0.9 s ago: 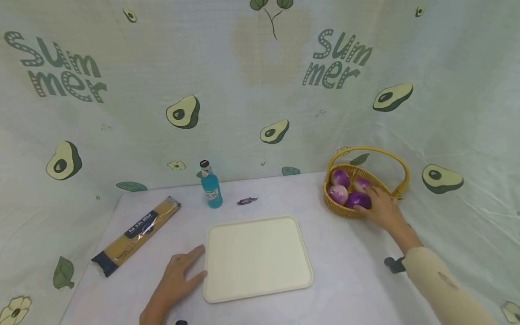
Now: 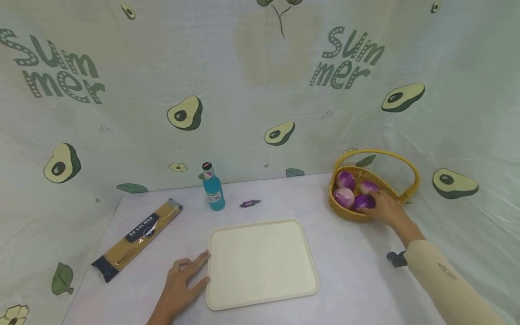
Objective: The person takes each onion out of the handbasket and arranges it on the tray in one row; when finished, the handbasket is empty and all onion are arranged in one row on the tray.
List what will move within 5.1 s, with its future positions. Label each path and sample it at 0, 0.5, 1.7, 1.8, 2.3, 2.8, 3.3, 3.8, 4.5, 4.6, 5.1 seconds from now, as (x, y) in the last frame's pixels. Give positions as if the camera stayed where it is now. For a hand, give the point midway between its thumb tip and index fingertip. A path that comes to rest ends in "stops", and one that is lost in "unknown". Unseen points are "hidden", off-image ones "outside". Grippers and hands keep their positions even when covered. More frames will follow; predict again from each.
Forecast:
dark purple onion: (365, 203) (363, 202) (363, 194) (361, 195) (351, 199) (341, 201) (333, 205) (325, 208) (312, 213) (310, 215) (300, 217)
right hand: (369, 202) (369, 203) (368, 194) (367, 195) (357, 199) (347, 201) (339, 204) (331, 209) (318, 215) (316, 216) (306, 219)

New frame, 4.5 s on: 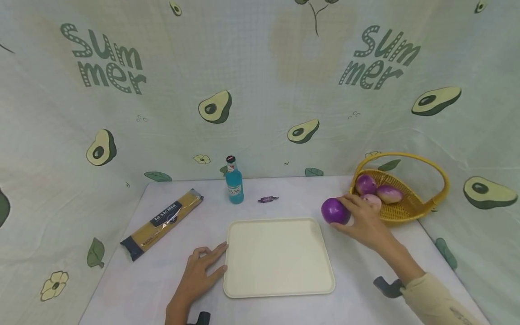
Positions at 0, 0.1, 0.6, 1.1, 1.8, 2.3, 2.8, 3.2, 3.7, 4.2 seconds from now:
dark purple onion: (335, 211) (333, 212) (323, 214) (311, 216) (304, 218) (298, 220) (292, 222) (287, 223) (281, 224) (274, 227)
right hand: (340, 214) (338, 215) (327, 218) (313, 220) (306, 223) (299, 224) (292, 226) (288, 228) (282, 229) (274, 231)

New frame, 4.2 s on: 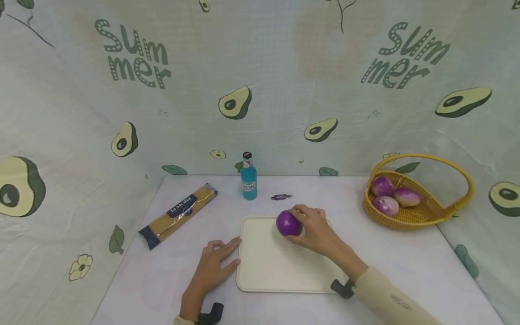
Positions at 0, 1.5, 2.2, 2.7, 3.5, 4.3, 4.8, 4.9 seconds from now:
dark purple onion: (289, 224) (270, 225) (261, 226) (256, 227) (252, 226) stops
right hand: (290, 228) (269, 230) (260, 229) (255, 230) (250, 229) (248, 226) (257, 224) (264, 224)

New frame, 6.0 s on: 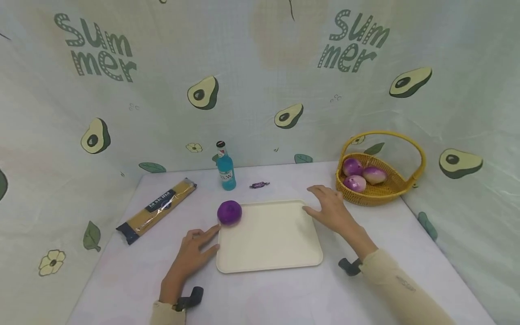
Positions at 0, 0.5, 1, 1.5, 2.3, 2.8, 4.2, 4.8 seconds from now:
right hand: (308, 200) (332, 191) (348, 183) (356, 180) (361, 178) (359, 179) (365, 176) (364, 174)

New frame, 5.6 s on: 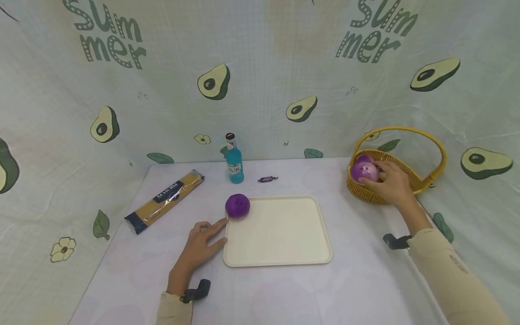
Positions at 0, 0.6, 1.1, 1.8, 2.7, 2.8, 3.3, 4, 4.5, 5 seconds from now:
pale purple and white onion: (365, 173) (357, 175) (346, 179) (334, 184) (321, 190) (319, 190) (312, 192) (300, 196) (294, 197) (287, 198)
right hand: (374, 170) (366, 172) (355, 177) (342, 184) (326, 191) (325, 191) (317, 194) (305, 197) (298, 198) (290, 199)

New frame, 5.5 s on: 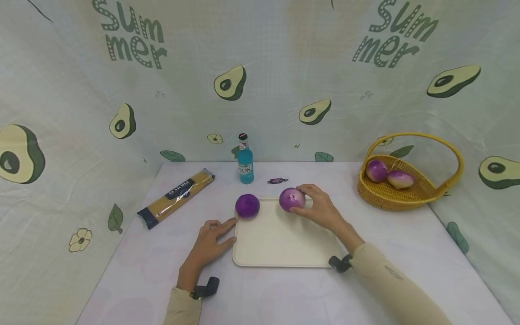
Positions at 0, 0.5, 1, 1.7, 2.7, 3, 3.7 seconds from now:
pale purple and white onion: (292, 200) (289, 201) (285, 202) (280, 203) (275, 202) (274, 203) (271, 203)
right hand: (295, 201) (291, 202) (288, 203) (284, 203) (279, 203) (278, 203) (275, 203)

